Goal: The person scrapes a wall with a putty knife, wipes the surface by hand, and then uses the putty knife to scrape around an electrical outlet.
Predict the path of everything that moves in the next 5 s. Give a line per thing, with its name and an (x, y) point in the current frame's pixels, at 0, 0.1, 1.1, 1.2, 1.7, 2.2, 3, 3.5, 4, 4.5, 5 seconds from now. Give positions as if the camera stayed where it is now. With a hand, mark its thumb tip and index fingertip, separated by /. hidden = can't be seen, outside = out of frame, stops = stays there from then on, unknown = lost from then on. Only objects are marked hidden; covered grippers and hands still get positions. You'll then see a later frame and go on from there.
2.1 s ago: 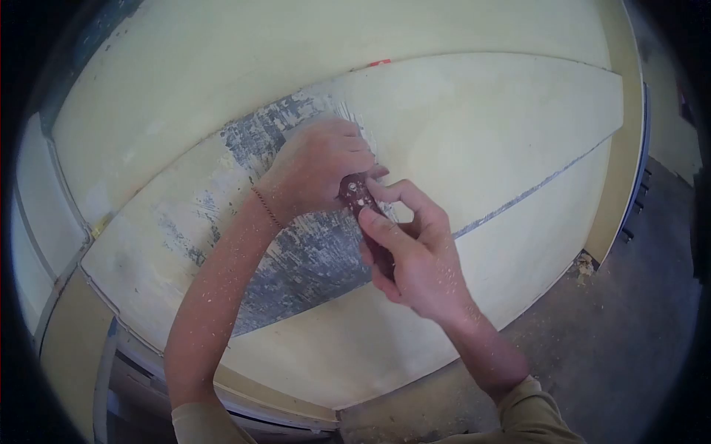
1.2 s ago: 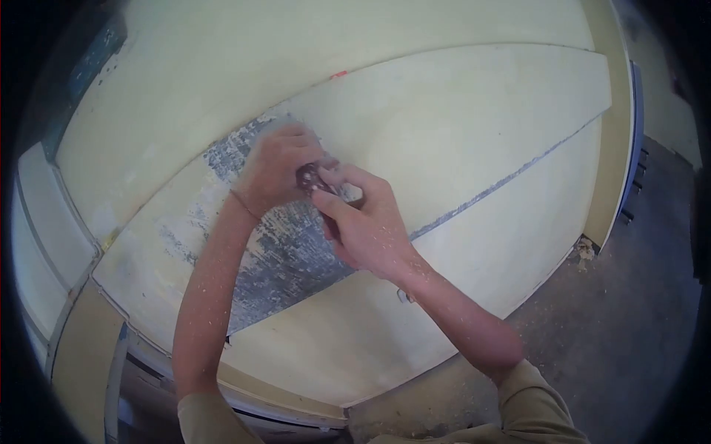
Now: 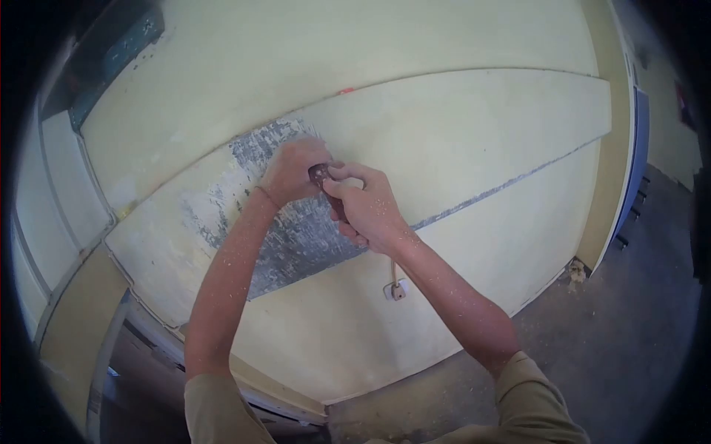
putty knife with dark red handle: (319, 174) (323, 176) (313, 179) (303, 166) (290, 149) (299, 171) (293, 155) (299, 164) (302, 169) (299, 153) (498, 403)
left hand: (333, 174)/(317, 166) (338, 180)/(322, 175) (327, 168)/(315, 162) (324, 163)/(309, 159) (308, 146)/(293, 144) (323, 164)/(305, 161) (305, 152)/(298, 146) (316, 160)/(304, 159) (322, 163)/(307, 161) (317, 151)/(306, 146) (363, 431)/(358, 434)
right hand: (330, 180)/(326, 176) (336, 185)/(331, 182) (321, 186)/(317, 180) (318, 176)/(317, 170) (303, 156)/(302, 150) (314, 178)/(311, 175) (306, 169)/(306, 165) (313, 180)/(313, 176) (313, 182)/(311, 182) (310, 155)/(311, 151) (500, 408)/(506, 415)

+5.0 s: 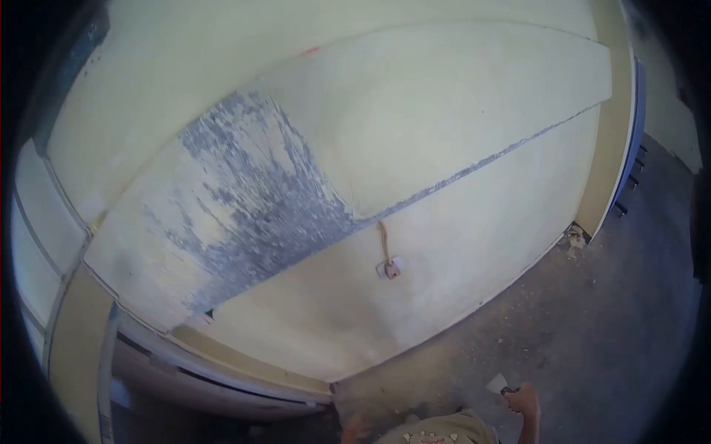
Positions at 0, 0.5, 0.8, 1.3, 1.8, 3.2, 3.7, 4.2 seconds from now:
putty knife with dark red handle: (503, 388) (495, 375) (457, 366) (409, 386) (407, 360) (307, 214) (306, 223) (304, 227)
left hand: (368, 415)/(363, 417) (384, 414)/(387, 416) (441, 374)/(457, 378) (416, 384)/(418, 387) (407, 352)/(404, 344) (281, 180)/(293, 191) (276, 180)/(289, 192) (275, 188)/(290, 205)
right hand: (505, 394)/(511, 401) (503, 375)/(510, 370) (470, 379)/(472, 377) (496, 374)/(503, 371) (426, 373)/(424, 357) (314, 254)/(316, 232) (313, 255)/(314, 237) (306, 252)/(309, 231)

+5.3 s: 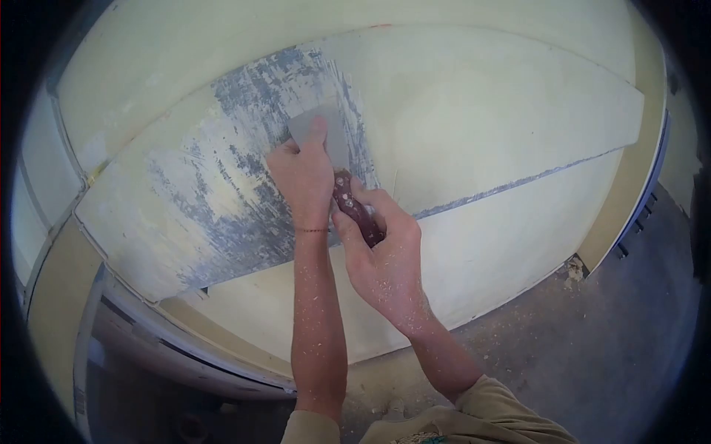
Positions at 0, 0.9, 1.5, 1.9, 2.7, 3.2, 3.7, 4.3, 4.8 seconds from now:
putty knife with dark red handle: (341, 174) (351, 164) (350, 174) (343, 148) (334, 156) (336, 196) (322, 128) (342, 172) (366, 202)
left hand: (319, 127)/(327, 153) (324, 118)/(331, 144) (318, 112)/(323, 146) (314, 100)/(326, 132) (301, 108)/(317, 131) (298, 136)/(309, 160) (301, 89)/(305, 111) (314, 122)/(321, 147) (338, 151)/(342, 180)
right hand: (345, 224)/(350, 203) (359, 207)/(362, 185) (358, 205)/(361, 186) (354, 191)/(356, 174) (349, 195)/(349, 173) (350, 230)/(349, 204) (333, 172)/(335, 150) (358, 212)/(360, 189) (381, 234)/(381, 213)

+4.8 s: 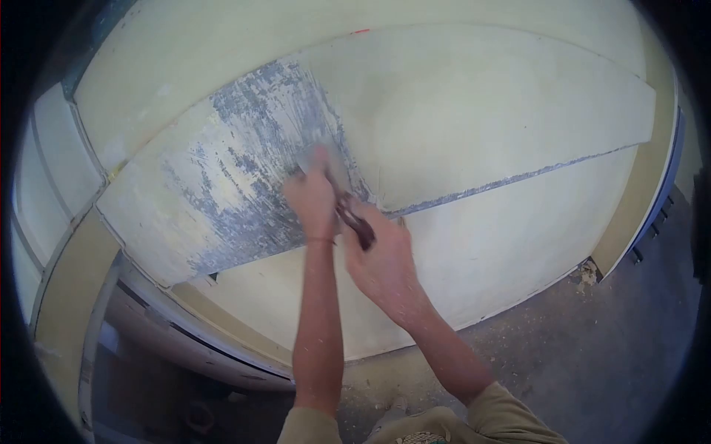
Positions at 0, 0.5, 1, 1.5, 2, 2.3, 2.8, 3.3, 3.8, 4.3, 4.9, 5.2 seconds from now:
putty knife with dark red handle: (342, 195) (351, 183) (342, 171) (477, 386) (490, 393) (464, 402) (447, 403) (433, 406) (446, 390) (467, 388) (458, 396) (466, 383)
left hand: (320, 150)/(326, 176) (326, 139)/(336, 168) (316, 125)/(328, 155) (382, 406)/(387, 410) (378, 435)/(378, 433) (423, 382)/(423, 383) (415, 385)/(415, 393) (395, 398)/(399, 399) (406, 370)/(415, 372) (424, 369)/(427, 365) (396, 346)/(411, 355) (430, 367)/(439, 361)
right hand: (349, 224)/(351, 205) (358, 220)/(362, 206) (349, 204)/(353, 186) (475, 396)/(485, 391) (497, 404)/(501, 398) (475, 412)/(481, 404) (467, 415)/(468, 413) (455, 417)/(452, 412) (469, 402)/(464, 399) (486, 395)/(477, 393) (480, 406)/(479, 401) (482, 401)/(494, 381)

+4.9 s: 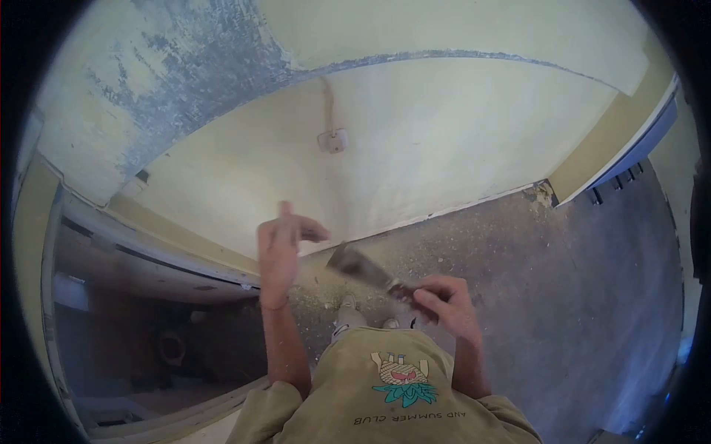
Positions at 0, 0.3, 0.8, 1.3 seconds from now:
putty knife with dark red handle: (388, 285) (393, 267) (373, 269) (325, 193)
left hand: (303, 212)/(325, 226) (347, 241)/(360, 237) (341, 221)/(342, 227) (316, 178)/(320, 183)
right hand: (414, 301)/(413, 294) (416, 294)/(428, 268) (380, 297)/(389, 275) (330, 150)/(328, 162)

